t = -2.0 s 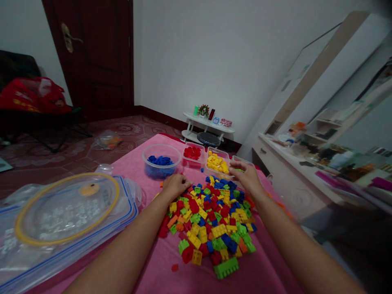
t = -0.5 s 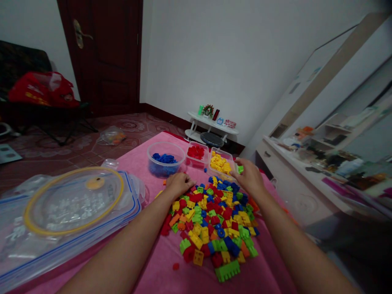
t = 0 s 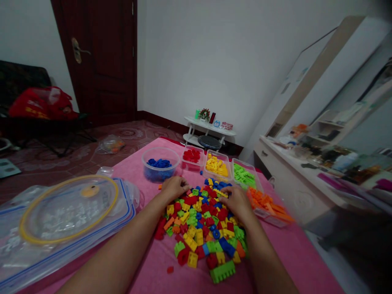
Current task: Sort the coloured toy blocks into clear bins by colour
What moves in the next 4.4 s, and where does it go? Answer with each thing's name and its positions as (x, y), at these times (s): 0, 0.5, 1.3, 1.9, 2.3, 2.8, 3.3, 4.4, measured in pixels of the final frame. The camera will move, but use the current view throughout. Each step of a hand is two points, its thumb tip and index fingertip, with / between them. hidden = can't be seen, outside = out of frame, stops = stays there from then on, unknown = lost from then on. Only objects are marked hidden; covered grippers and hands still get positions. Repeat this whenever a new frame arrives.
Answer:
long thin yellow block: (222, 194) (228, 191) (236, 196) (238, 193) (240, 192) hidden hidden hidden
left hand: (190, 187)/(187, 188) (199, 190)/(199, 186) (223, 207)/(226, 198) (215, 209)/(220, 207) (214, 207)/(218, 209) (223, 187)/(216, 183) (212, 180)/(213, 179) unknown
right hand: (221, 197)/(221, 192) (221, 196)/(225, 190) (234, 199)/(228, 195) (228, 207)/(224, 202) (230, 192)/(232, 194) (225, 190)/(218, 181) (221, 190)/(219, 186) (224, 217)/(221, 209)

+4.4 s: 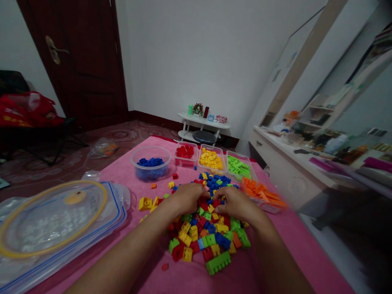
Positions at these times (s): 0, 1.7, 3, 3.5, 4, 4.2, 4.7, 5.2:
handful of blue blocks: hidden hidden hidden hidden hidden (193, 177) (200, 181) (199, 180)
right hand: (218, 209)/(215, 202) (228, 175)/(225, 173) (214, 199)/(207, 193) (206, 207)/(200, 198) (217, 194)/(216, 187) (215, 199)/(207, 192) (217, 199)/(211, 194) (217, 181)/(216, 174)

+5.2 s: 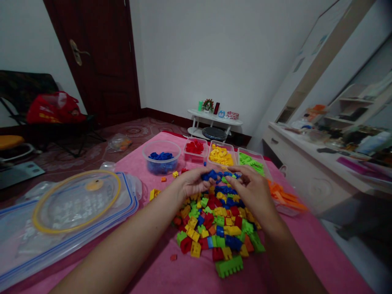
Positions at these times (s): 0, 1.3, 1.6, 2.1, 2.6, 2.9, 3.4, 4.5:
handful of blue blocks: (209, 176) (210, 186) (209, 188) (202, 186) (195, 184) (194, 184) (197, 177) (216, 176)
left hand: (213, 168)/(216, 170) (207, 189)/(214, 184) (210, 186)/(213, 187) (192, 187)/(198, 182) (191, 190)/(199, 184) (188, 189)/(198, 186) (196, 182)/(202, 176) (215, 173)/(219, 178)
right hand: (228, 177)/(227, 170) (226, 195)/(221, 184) (226, 190)/(226, 185) (221, 192)/(215, 185) (224, 188)/(220, 182) (222, 189)/(218, 183) (223, 183)/(219, 178) (221, 179)/(216, 170)

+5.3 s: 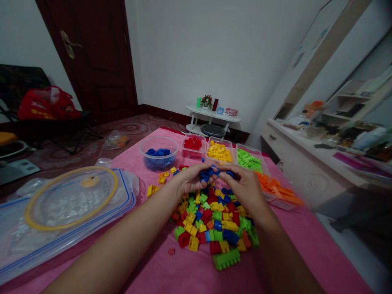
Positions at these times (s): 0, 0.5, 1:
right hand: (222, 173)/(217, 170) (220, 200)/(214, 198) (234, 213)/(233, 205)

